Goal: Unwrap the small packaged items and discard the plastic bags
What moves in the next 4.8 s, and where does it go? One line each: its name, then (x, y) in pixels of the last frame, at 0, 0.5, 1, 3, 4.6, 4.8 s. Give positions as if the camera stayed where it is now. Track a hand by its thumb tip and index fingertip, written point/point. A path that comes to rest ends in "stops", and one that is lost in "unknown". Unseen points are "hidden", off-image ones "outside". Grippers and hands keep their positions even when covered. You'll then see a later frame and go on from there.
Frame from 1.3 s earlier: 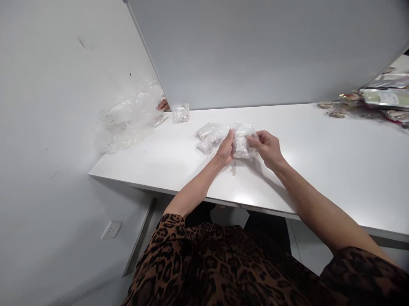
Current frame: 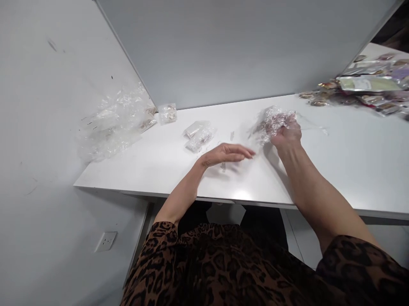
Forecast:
large clear plastic wrap: (275, 124) (251, 137) (262, 153) (301, 152) (265, 153) (284, 161)
rectangular brown packet: hidden hidden hidden hidden (212, 167) (223, 179)
left hand: (245, 154)/(250, 158) (242, 139)/(233, 129) (223, 129)/(225, 136) (276, 152)/(260, 136) (224, 130)/(225, 130) (230, 132)/(218, 132)
right hand: (289, 95)/(284, 116) (252, 112)/(251, 128) (248, 118)/(253, 127) (295, 109)/(282, 119) (291, 113)/(273, 126) (318, 108)/(284, 116)

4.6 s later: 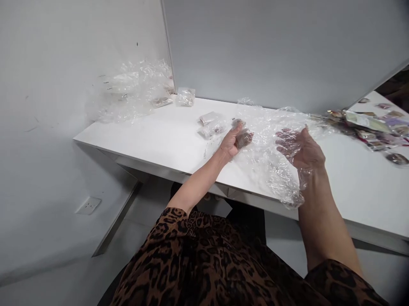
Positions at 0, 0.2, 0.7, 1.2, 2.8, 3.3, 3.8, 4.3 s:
large clear plastic wrap: (272, 153) (289, 162) (275, 163) (271, 164) (271, 170) (269, 147) (272, 156) (252, 168)
rectangular brown packet: (243, 139) (257, 156) stops
left hand: (242, 123)/(242, 124) (247, 126)/(234, 124) (264, 129)/(262, 137) (250, 132)/(247, 137) (251, 138)/(244, 143) (211, 141)/(208, 146) (253, 152)/(259, 133) (232, 193)/(230, 188)
right hand: (307, 122)/(287, 130) (334, 120)/(301, 122) (292, 133)/(276, 130) (294, 131)/(294, 133) (291, 132)/(296, 133) (324, 150)/(332, 148) (268, 168)/(268, 175) (295, 164)/(286, 164)

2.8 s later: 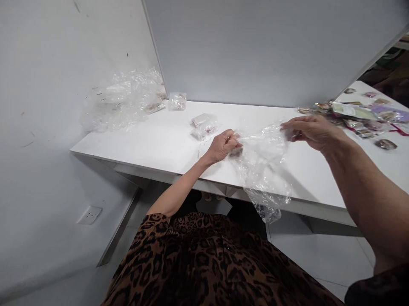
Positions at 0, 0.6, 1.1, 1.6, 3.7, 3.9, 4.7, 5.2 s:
large clear plastic wrap: (262, 166) (260, 143) (263, 151) (243, 165) hidden (228, 128) (176, 144) (156, 147)
small round brown packet: hidden (251, 139) (251, 139) (251, 139) hidden (245, 133) (208, 148) (165, 160)
left hand: (239, 136)/(234, 142) (203, 142)/(201, 148) (243, 150)/(248, 131) (227, 191)/(225, 186) unknown
right hand: (278, 127)/(283, 128) (313, 142)/(319, 139) (261, 164)/(261, 171) (284, 158)/(276, 158) (268, 139)/(269, 135) (267, 138)/(267, 132) (229, 142)/(226, 139) (190, 146)/(187, 142)

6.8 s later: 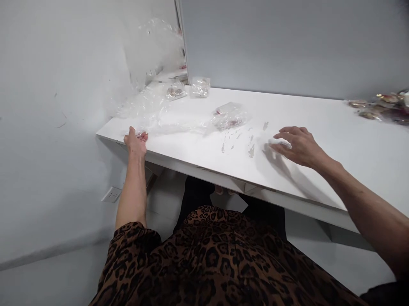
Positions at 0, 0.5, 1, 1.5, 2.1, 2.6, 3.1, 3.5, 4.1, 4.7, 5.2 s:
large clear plastic wrap: (167, 126) (145, 120) stops
small round brown packet: (279, 144) (288, 150) stops
crinkled clear plastic wrap: (230, 119) (226, 117) (269, 127) (270, 137) (246, 127) (264, 150) (266, 146) (288, 148) (300, 154) (303, 159) (309, 160)
left hand: (130, 124)/(133, 128) (177, 136)/(160, 120) (183, 134)/(184, 130) (273, 128)/(267, 131) (244, 131)/(248, 126) (251, 129)/(250, 132) (239, 126)/(249, 128) (277, 136)/(270, 122) (279, 144)/(279, 138) (284, 145)/(287, 138) (251, 132)/(256, 132)
right hand: (271, 145)/(271, 140) (234, 127)/(232, 119) (267, 130)/(275, 131) (283, 127)/(281, 133) (325, 107)/(309, 114) (278, 130)/(274, 135) (283, 123)/(284, 132) (308, 116)/(308, 125) (343, 128)/(338, 134) (352, 139)/(347, 143) (370, 156)/(362, 160)

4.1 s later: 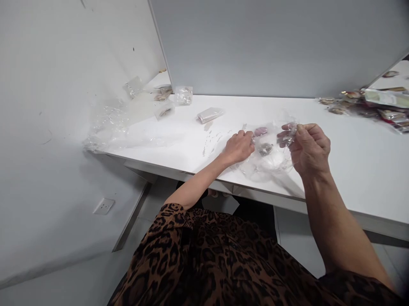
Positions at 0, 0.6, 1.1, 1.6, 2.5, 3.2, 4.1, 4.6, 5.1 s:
crinkled clear plastic wrap: (268, 153) (271, 158) (279, 159) (284, 161) (303, 163) (314, 167) (301, 157) (290, 148) (116, 97)
dark pink oval packet: hidden hidden (234, 140) hidden hidden (232, 134) (232, 125) (217, 138) (217, 138)
left hand: (255, 145)/(255, 138) (259, 146)/(261, 139) (230, 135)/(236, 134) (243, 140)/(252, 139) (255, 136)/(258, 132) (229, 125)/(233, 123) (233, 124)/(233, 119) (275, 162)/(286, 147) (106, 100)/(102, 96)
right hand: (298, 128)/(297, 133) (307, 136)/(307, 140) (328, 150)/(325, 155) (303, 156)/(307, 155) (330, 153)/(342, 156) (356, 163)/(355, 164) unknown

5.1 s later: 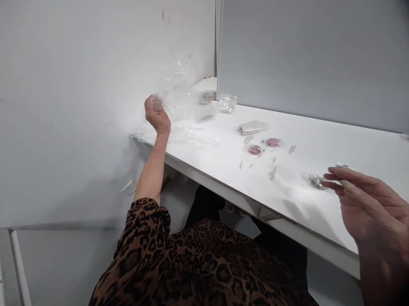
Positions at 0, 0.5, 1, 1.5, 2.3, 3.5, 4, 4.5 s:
crinkled clear plastic wrap: (171, 95) (163, 125) (161, 118) stops
translucent bag with red-and-white packets: (252, 128) (252, 128) (248, 128) (276, 131) (281, 135) (283, 137) (288, 144) (306, 142)
left hand: (165, 97)/(162, 92) (164, 132)/(160, 127) (190, 129)/(181, 112) (269, 127)/(271, 131) (271, 134)/(267, 121) (283, 143)/(282, 127) (277, 143)/(283, 138) (304, 134)/(316, 133)
right hand: (339, 186)/(343, 172) (260, 141)/(262, 135) (243, 131)/(247, 129) unknown

